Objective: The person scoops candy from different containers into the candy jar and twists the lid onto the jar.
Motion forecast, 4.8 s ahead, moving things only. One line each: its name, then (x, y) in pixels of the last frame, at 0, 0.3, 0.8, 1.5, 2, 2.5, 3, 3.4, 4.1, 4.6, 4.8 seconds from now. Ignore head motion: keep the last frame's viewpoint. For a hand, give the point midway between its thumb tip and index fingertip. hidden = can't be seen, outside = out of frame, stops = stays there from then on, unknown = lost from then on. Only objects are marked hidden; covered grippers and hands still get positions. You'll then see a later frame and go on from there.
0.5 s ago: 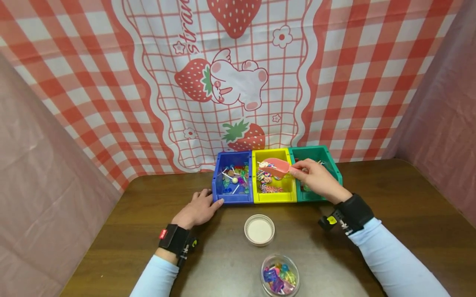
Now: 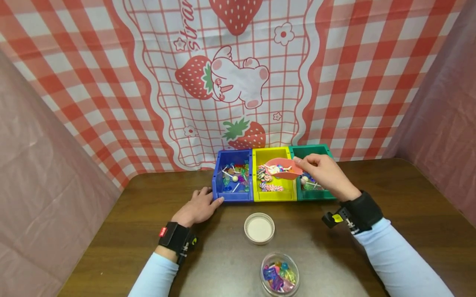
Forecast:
pink plastic scoop: (283, 168) (280, 181) (284, 221) (283, 251) (286, 254) (288, 258) (290, 250) (281, 178) (280, 171) (275, 176) (273, 176)
right hand: (300, 166) (297, 176) (293, 203) (289, 231) (290, 236) (289, 239) (294, 228) (300, 177) (293, 173) (289, 173) (287, 172)

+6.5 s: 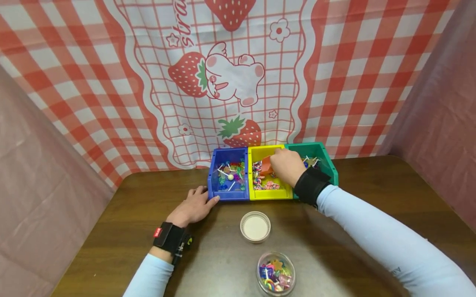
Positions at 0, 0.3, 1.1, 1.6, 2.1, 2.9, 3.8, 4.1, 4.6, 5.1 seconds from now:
right hand: (278, 164) (276, 158) (282, 168) (279, 173) (276, 171) (276, 168) (276, 167) (275, 170) (280, 166) (289, 163)

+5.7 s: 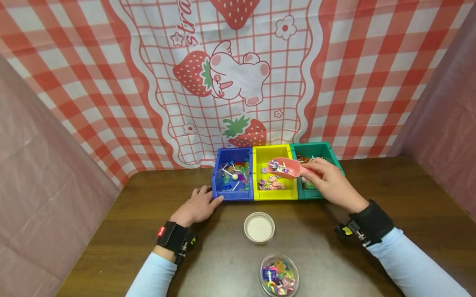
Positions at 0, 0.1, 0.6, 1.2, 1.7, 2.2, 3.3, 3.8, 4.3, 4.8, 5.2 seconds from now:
pink plastic scoop: (285, 167) (284, 169) (282, 176) (286, 193) (288, 229) (290, 249) (291, 255) (291, 257) (291, 256) (293, 250) (292, 246)
right hand: (302, 171) (302, 172) (301, 177) (305, 192) (304, 212) (304, 229) (303, 239) (301, 242) (301, 242) (305, 239) (306, 231)

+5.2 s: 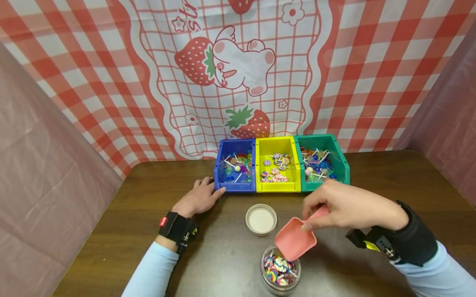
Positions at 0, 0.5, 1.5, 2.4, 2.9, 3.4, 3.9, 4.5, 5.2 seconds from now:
pink plastic scoop: (295, 239) (319, 161) (324, 155) (327, 166) (326, 165) (328, 168) (322, 164) (318, 157) (312, 158)
right hand: (310, 225) (337, 161) (334, 160) (337, 166) (336, 167) (336, 166) (329, 164) (327, 161) (319, 164)

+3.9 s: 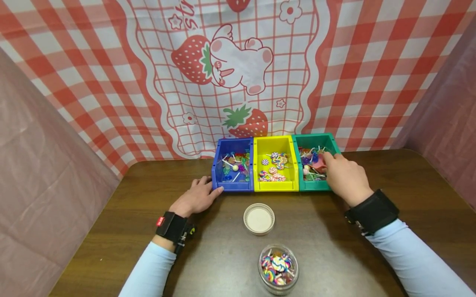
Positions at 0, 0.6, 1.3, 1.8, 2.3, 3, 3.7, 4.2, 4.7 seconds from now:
pink plastic scoop: (320, 163) (316, 156) (310, 157) (308, 158) (313, 158) (321, 147) (321, 134) (296, 155) (287, 195)
right hand: (327, 163) (324, 160) (317, 163) (318, 168) (322, 162) (328, 152) (332, 144) (319, 160) (313, 190)

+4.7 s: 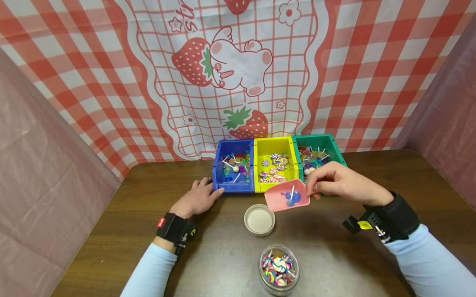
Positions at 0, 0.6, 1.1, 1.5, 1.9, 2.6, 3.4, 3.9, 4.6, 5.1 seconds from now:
pink plastic scoop: (287, 196) (289, 239) (293, 251) (299, 240) (317, 165) (325, 157) (323, 162) (318, 159) stops
right hand: (313, 191) (312, 226) (314, 241) (320, 229) (334, 167) (330, 153) (331, 156) (327, 155) (322, 159) (325, 155)

